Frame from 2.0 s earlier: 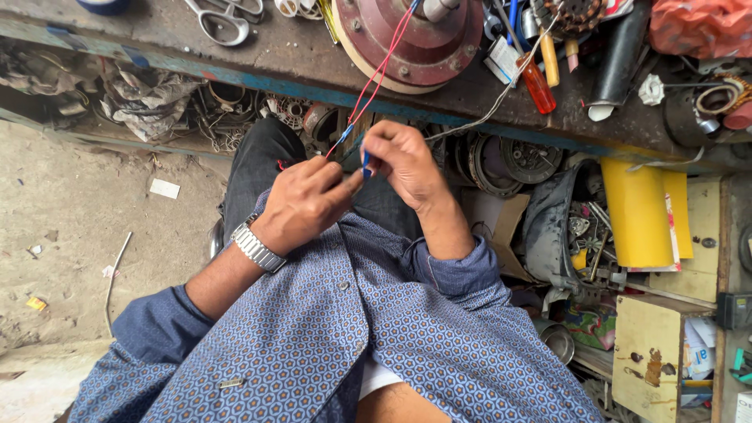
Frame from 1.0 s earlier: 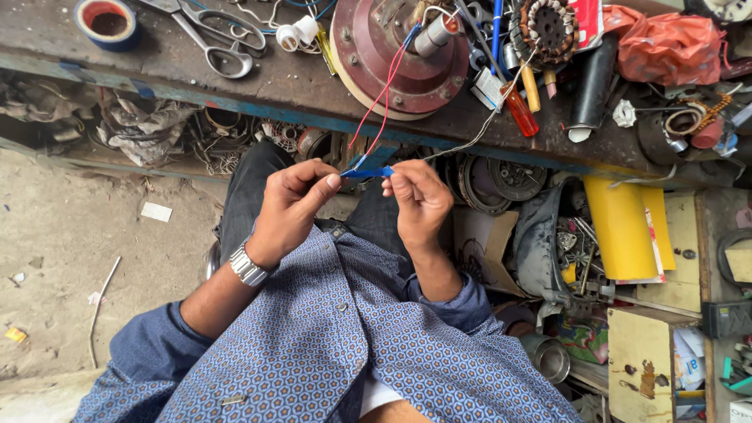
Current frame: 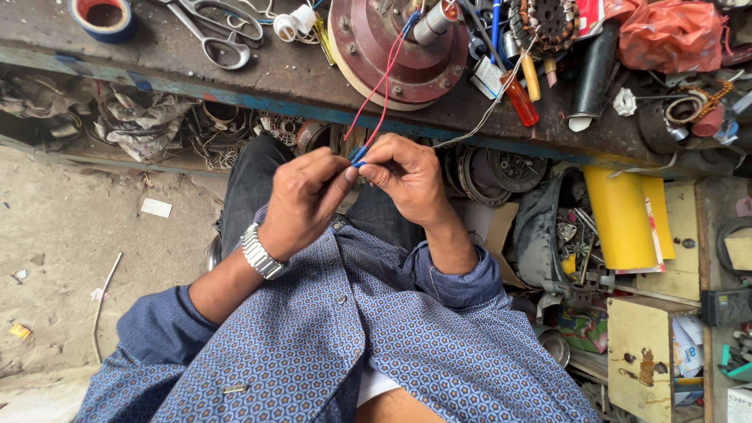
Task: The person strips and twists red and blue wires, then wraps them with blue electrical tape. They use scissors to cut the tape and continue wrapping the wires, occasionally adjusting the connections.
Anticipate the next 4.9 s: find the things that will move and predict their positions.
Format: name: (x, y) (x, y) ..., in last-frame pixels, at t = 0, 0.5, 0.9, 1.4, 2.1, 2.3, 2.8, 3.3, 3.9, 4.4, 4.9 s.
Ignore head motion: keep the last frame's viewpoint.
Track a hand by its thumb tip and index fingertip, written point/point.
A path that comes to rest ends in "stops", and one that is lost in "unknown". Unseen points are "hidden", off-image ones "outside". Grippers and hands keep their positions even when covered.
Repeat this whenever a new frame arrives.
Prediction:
strip of blue electrical tape: (358, 165) (360, 181) (376, 181) (402, 174) (462, 130) (481, 116) (455, 114) (450, 123) (444, 133) stops
pair of red wires with blue joint: (371, 113) (370, 114) (370, 116) (378, 115) (352, 90) (354, 95) (351, 100) (348, 105) (354, 101) stops
left hand: (354, 172)/(348, 172) (345, 172)/(339, 186) (354, 182)/(349, 200) (341, 177)/(346, 188) (261, 133)/(274, 142) (266, 139)/(276, 148) (277, 145)/(287, 155) (286, 151)/(294, 160) (305, 158)/(304, 149) stops
right hand: (362, 170)/(367, 167) (365, 192)/(375, 188) (387, 182)/(396, 172) (444, 181)/(441, 178) (468, 135)/(465, 136) (476, 118)/(479, 118) (460, 121)/(464, 112) (451, 131)/(456, 115) (435, 128)/(449, 115) (421, 121)/(444, 113) (427, 127)/(451, 122)

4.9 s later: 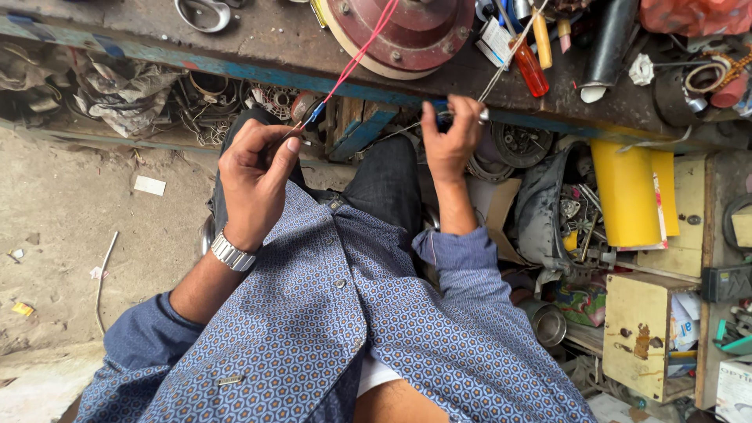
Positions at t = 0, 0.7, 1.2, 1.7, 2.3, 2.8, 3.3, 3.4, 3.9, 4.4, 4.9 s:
strip of blue electrical tape: (441, 107) (474, 70) (462, 78) (450, 87) (452, 81) (455, 106) (448, 102) (450, 97) (431, 97) stops
pair of red wires with blue joint: (349, 68) (344, 70) (343, 72) (341, 73) (347, 71) (343, 70) (345, 69) (346, 72) (345, 75) (346, 75) (365, 75)
left hand: (297, 140)/(295, 132) (293, 138)/(291, 133) (304, 143)/(299, 140) (301, 145)/(298, 142) (304, 144)/(300, 142) (302, 144)/(299, 142) (302, 147)/(301, 144) (302, 147)/(300, 145) (287, 144)/(306, 137) (289, 123)/(292, 118) (304, 108)/(307, 112)
right hand: (427, 101)/(453, 95) (474, 83)/(474, 74) (447, 85)/(454, 78) (422, 98)/(452, 72) (442, 103)/(458, 88) (450, 115)/(454, 107) (438, 97)/(448, 87) (438, 94)/(456, 73) (378, 110)/(383, 105) (325, 96)/(303, 98) (333, 105)/(306, 97)

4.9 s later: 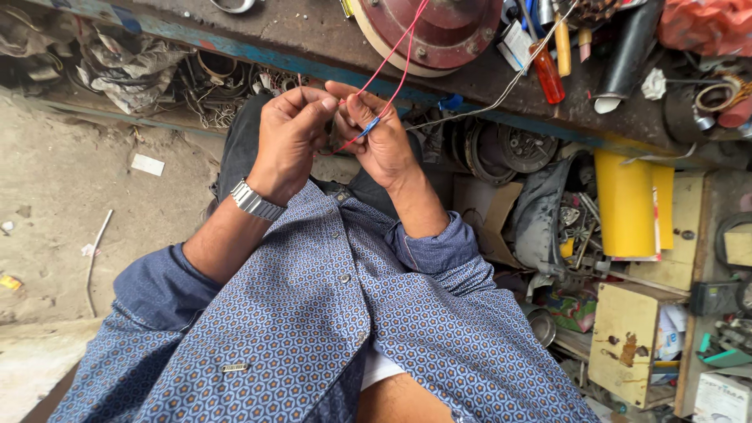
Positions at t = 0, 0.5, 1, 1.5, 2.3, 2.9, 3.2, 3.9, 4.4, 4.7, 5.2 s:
pair of red wires with blue joint: (391, 73) (397, 65) (410, 53) (416, 64) (426, 61) (427, 59) (429, 55) (431, 56) (429, 60) (431, 59) (425, 51)
left hand: (327, 99)/(330, 104) (329, 98)/(331, 99) (284, 88)/(314, 55) (349, 106)/(354, 90) (388, 111)/(386, 100) (393, 107)/(392, 97) (394, 107)/(391, 98) (391, 108)/(387, 89) (385, 106)/(386, 94) (384, 104)/(383, 91) (374, 99)/(370, 105)
right hand: (357, 98)/(330, 88) (400, 111)/(404, 99) (359, 101)/(361, 87) (393, 114)/(399, 104) (399, 113)/(413, 108) (409, 103)/(419, 95) (408, 99)/(416, 81) (397, 93)/(405, 86) (400, 97)/(409, 91) (397, 98)/(405, 88) (393, 103)/(384, 82)

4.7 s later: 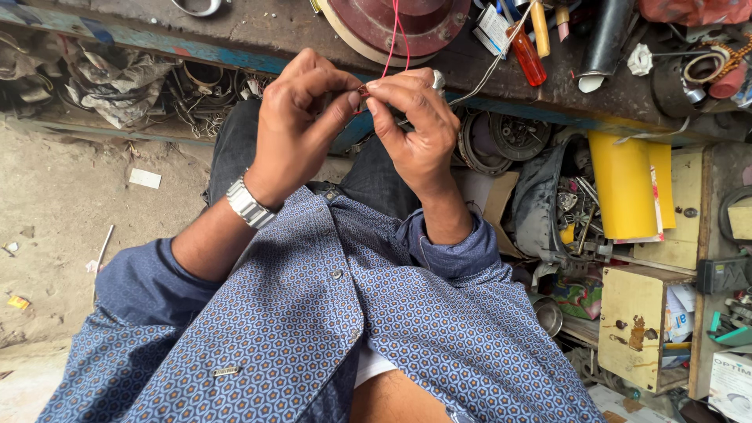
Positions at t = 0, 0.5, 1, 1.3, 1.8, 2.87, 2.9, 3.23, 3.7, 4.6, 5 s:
pair of red wires with blue joint: (398, 52) (392, 45) (389, 38) (392, 44) (389, 43) (381, 62) (383, 63) (375, 60) (371, 48) stops
left hand: (358, 101)/(355, 89) (348, 98)/(345, 103) (349, 104)/(344, 91) (352, 106)/(350, 94) (350, 110)/(344, 104) (352, 109)/(349, 115) (352, 109)/(349, 116) (348, 106)/(346, 116) (343, 103)/(342, 111) (338, 107)/(337, 113) (339, 110)/(335, 112)
right hand: (370, 94)/(375, 83) (367, 99)/(355, 79) (359, 93)/(367, 93) (375, 92)/(369, 101) (361, 101)/(359, 86) (363, 118)/(361, 121) (365, 118)/(364, 117) (364, 116)/(361, 105) (357, 109)/(364, 93) (354, 119)/(355, 103) (359, 113)/(359, 110)

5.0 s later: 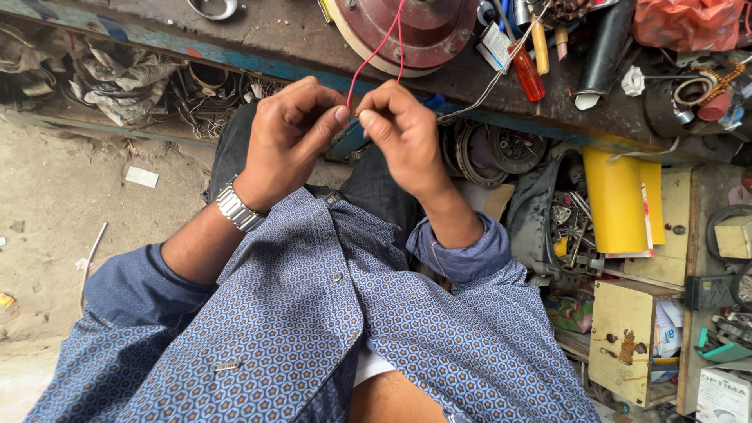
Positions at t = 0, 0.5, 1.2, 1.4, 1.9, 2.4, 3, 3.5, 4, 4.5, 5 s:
pair of red wires with blue joint: (383, 55) (383, 56) (377, 47) (377, 46) (387, 53) (379, 62) (374, 56) (381, 106) (378, 75) (373, 68) (375, 65)
left hand: (346, 112)/(341, 113) (342, 107)/(342, 117) (335, 106)/(341, 107) (333, 103)/(340, 105) (336, 106)/(344, 110) (327, 100)/(334, 101) (329, 110)/(328, 110) (347, 161)/(348, 158) (334, 123)/(333, 106) (324, 121)/(320, 97) (335, 121)/(330, 129)
right hand: (365, 115)/(365, 113) (368, 108)/(370, 95) (367, 108)/(361, 96) (350, 111)/(351, 99) (363, 119)/(363, 102) (342, 115)/(349, 106) (338, 122)/(342, 102) (358, 162)/(357, 156) (347, 142)/(350, 129) (342, 136)/(344, 125) (348, 129)/(342, 128)

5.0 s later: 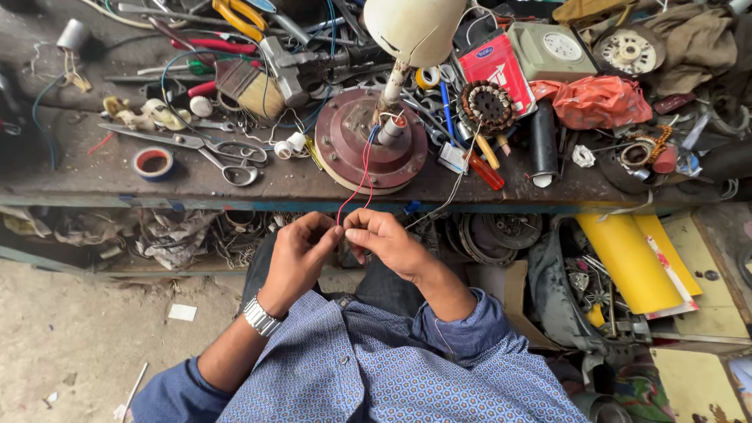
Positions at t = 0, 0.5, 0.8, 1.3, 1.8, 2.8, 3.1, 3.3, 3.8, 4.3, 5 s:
strip of blue electrical tape: (412, 208) (412, 208) (412, 208) (412, 208) (412, 208) (412, 208) (412, 208) (412, 208) (414, 204) (392, 236) (346, 254)
pair of red wires with blue joint: (360, 190) (363, 186) (366, 187) (359, 185) (363, 187) (359, 189) (360, 192) (367, 196) (339, 194) (353, 182) (353, 182)
left hand: (338, 231)/(335, 238) (334, 216)/(340, 227) (338, 220)/(343, 228) (341, 226)/(339, 233) (339, 224)/(341, 230) (336, 229)/(332, 236) (337, 228)/(335, 227) (344, 235)/(341, 226) (308, 206)/(305, 207) (326, 241)/(309, 227) (339, 240)/(344, 241)
right hand: (348, 235)/(344, 235) (347, 228)/(355, 222) (350, 228)/(350, 218) (351, 226)/(351, 219) (362, 222)/(358, 214) (351, 232)/(349, 222) (351, 230)/(351, 224) (353, 223)/(350, 228) (413, 209)/(419, 208) (397, 246)/(395, 244) (364, 278)/(360, 272)

